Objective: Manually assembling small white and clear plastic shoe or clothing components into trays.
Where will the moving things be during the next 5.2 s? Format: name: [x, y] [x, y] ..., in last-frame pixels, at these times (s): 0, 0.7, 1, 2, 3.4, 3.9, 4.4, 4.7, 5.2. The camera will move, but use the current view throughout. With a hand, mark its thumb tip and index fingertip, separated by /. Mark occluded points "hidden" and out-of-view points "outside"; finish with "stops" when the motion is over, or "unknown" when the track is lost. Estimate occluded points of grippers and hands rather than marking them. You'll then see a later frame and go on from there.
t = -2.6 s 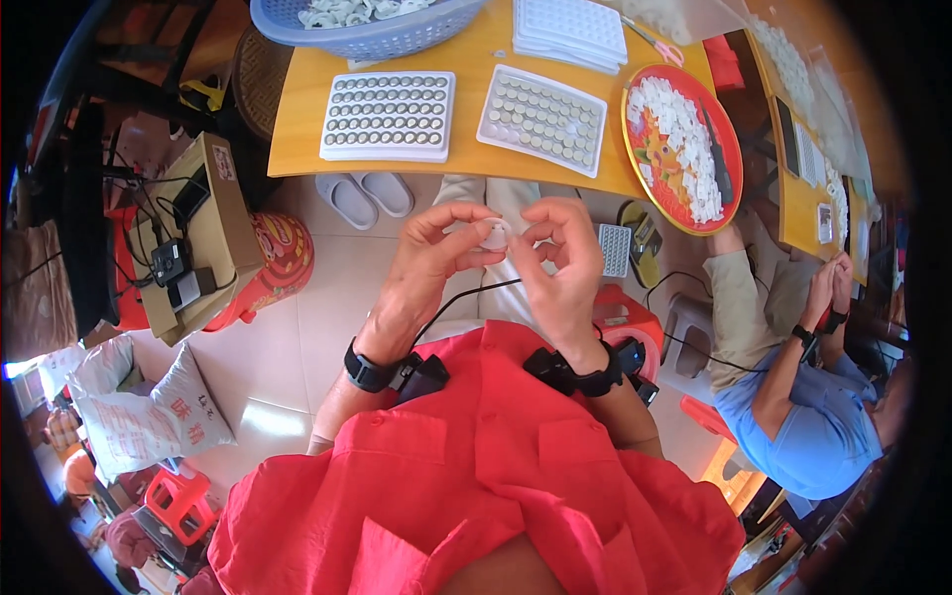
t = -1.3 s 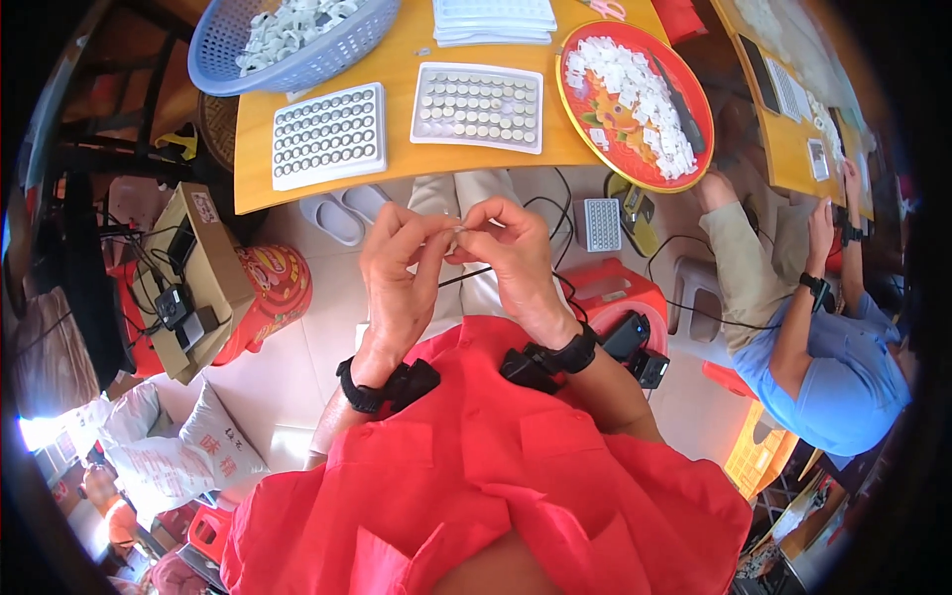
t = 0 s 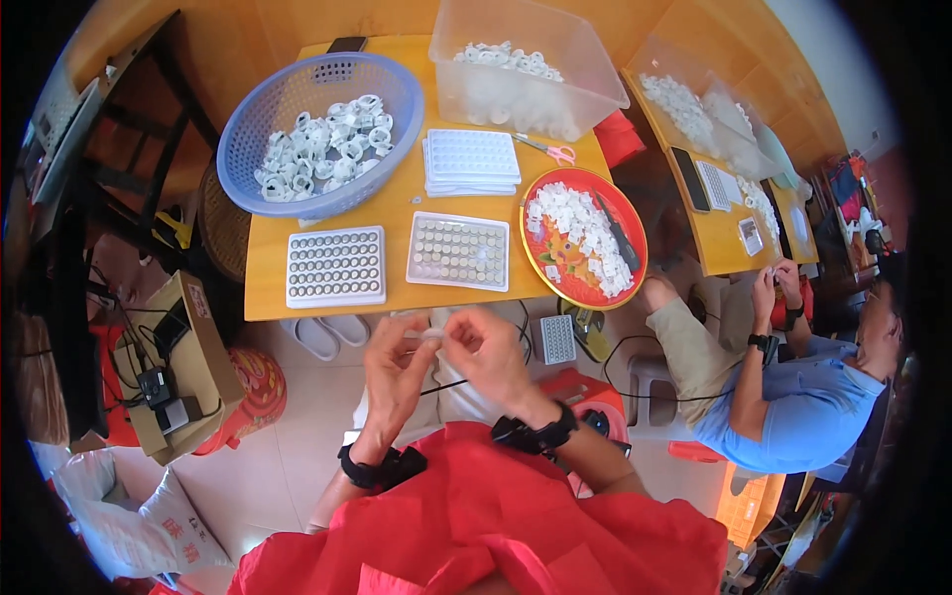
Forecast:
left hand: [433, 342]/[433, 325] [412, 356]/[414, 340] [413, 355]/[416, 342] [428, 361]/[429, 349] [281, 517]/[335, 572] unknown
right hand: [449, 333]/[454, 330] [590, 111]/[589, 105] [575, 262]/[574, 256] [583, 253]/[577, 235] [617, 449]/[637, 383] [647, 450]/[659, 392] unknown

